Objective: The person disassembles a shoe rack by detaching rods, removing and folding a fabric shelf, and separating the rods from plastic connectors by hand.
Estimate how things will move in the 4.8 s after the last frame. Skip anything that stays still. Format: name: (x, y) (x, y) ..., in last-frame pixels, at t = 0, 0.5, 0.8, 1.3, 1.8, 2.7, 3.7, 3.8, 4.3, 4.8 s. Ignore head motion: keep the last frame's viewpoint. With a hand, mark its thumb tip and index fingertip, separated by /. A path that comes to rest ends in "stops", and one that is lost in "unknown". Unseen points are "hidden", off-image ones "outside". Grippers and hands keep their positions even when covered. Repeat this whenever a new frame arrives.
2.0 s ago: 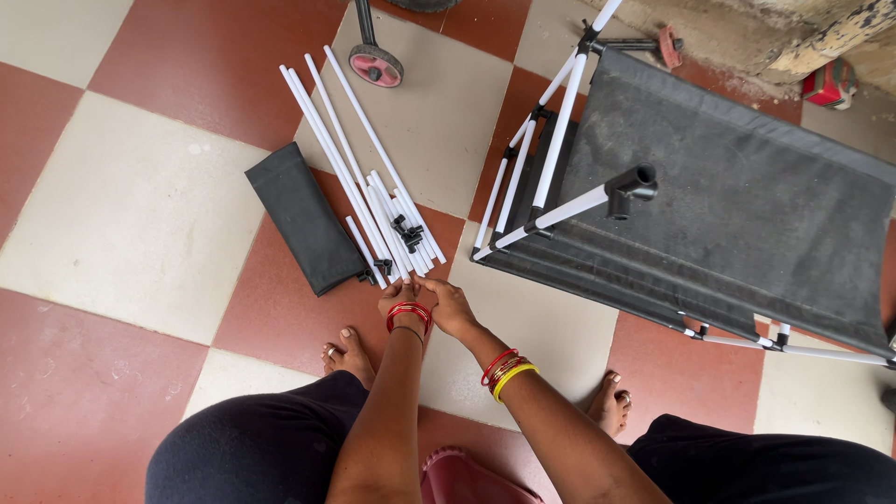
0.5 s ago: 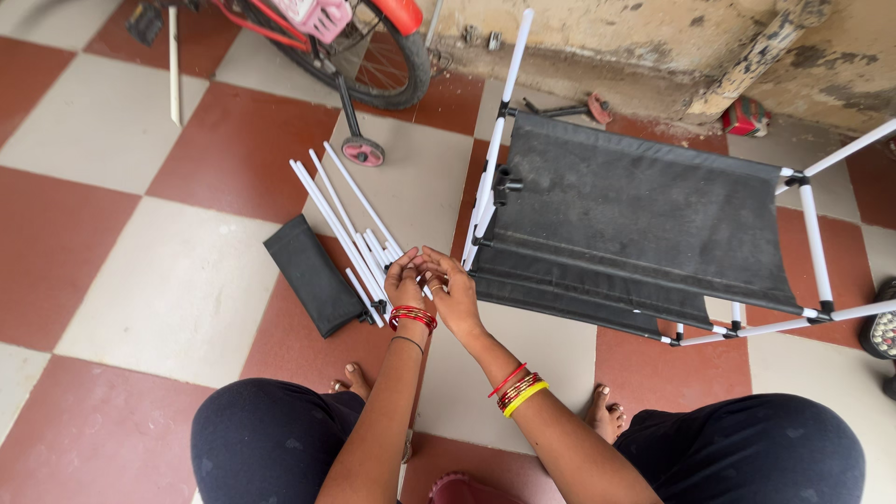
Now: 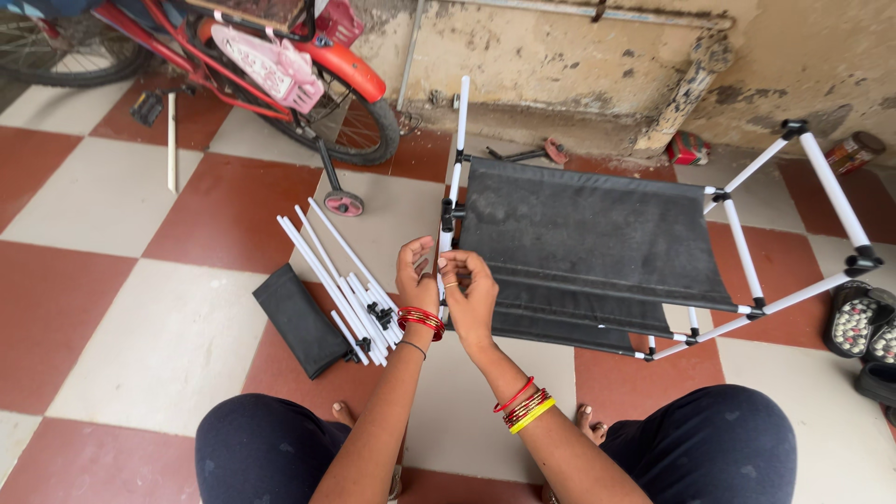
left hand: (432, 266)/(427, 241) (468, 228)/(457, 214) (462, 228)/(456, 224) (460, 221)/(456, 223) (461, 228)/(459, 230) (462, 228)/(457, 230) (455, 247)/(446, 221) (445, 246)/(433, 206) (451, 218)/(451, 194) (451, 216)/(439, 206)
right hand: (443, 263)/(442, 255) (457, 206)/(468, 192) (441, 221)/(457, 210) (452, 217)/(441, 210) (440, 223)/(453, 206) (442, 223)/(451, 206) (456, 260)/(458, 225) (451, 252)/(452, 215) (439, 243)/(441, 238) (437, 243)/(439, 237)

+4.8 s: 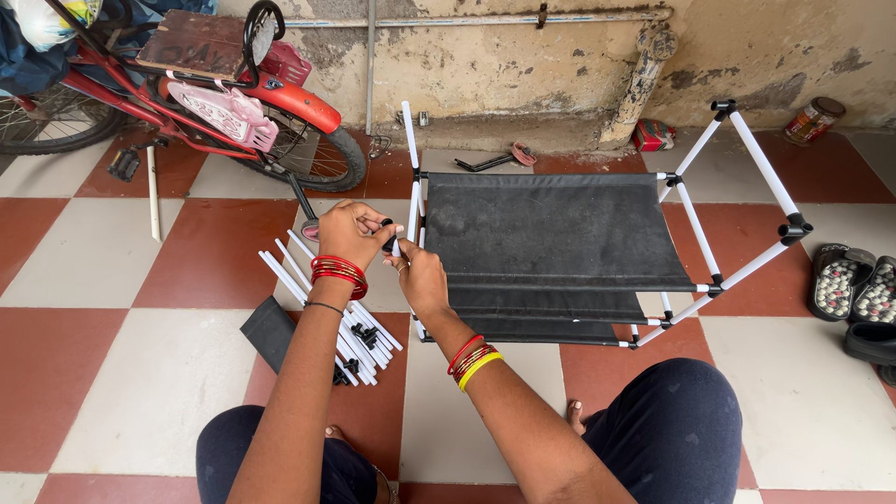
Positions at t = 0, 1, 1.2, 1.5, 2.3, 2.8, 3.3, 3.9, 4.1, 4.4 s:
black plastic corner connector: (388, 235) (355, 238) (354, 254) (354, 280) (359, 354) (350, 351) stops
left hand: (396, 229)/(384, 221) (348, 230)/(344, 224) (346, 250)/(343, 243) (346, 281)/(343, 276) (355, 358)/(353, 358) (349, 362)/(346, 361) (355, 356)/(352, 351) (394, 311)/(394, 286) (411, 309)/(401, 277) (424, 308)/(409, 278)
right hand: (387, 256)/(389, 250) (387, 253)/(390, 248) (386, 251)/(390, 247) (387, 249)/(388, 250) (392, 248)/(397, 252) (390, 250)/(395, 250) (396, 253)/(400, 255) (407, 256)/(406, 264) (405, 260)/(403, 264) (403, 281)/(400, 280)

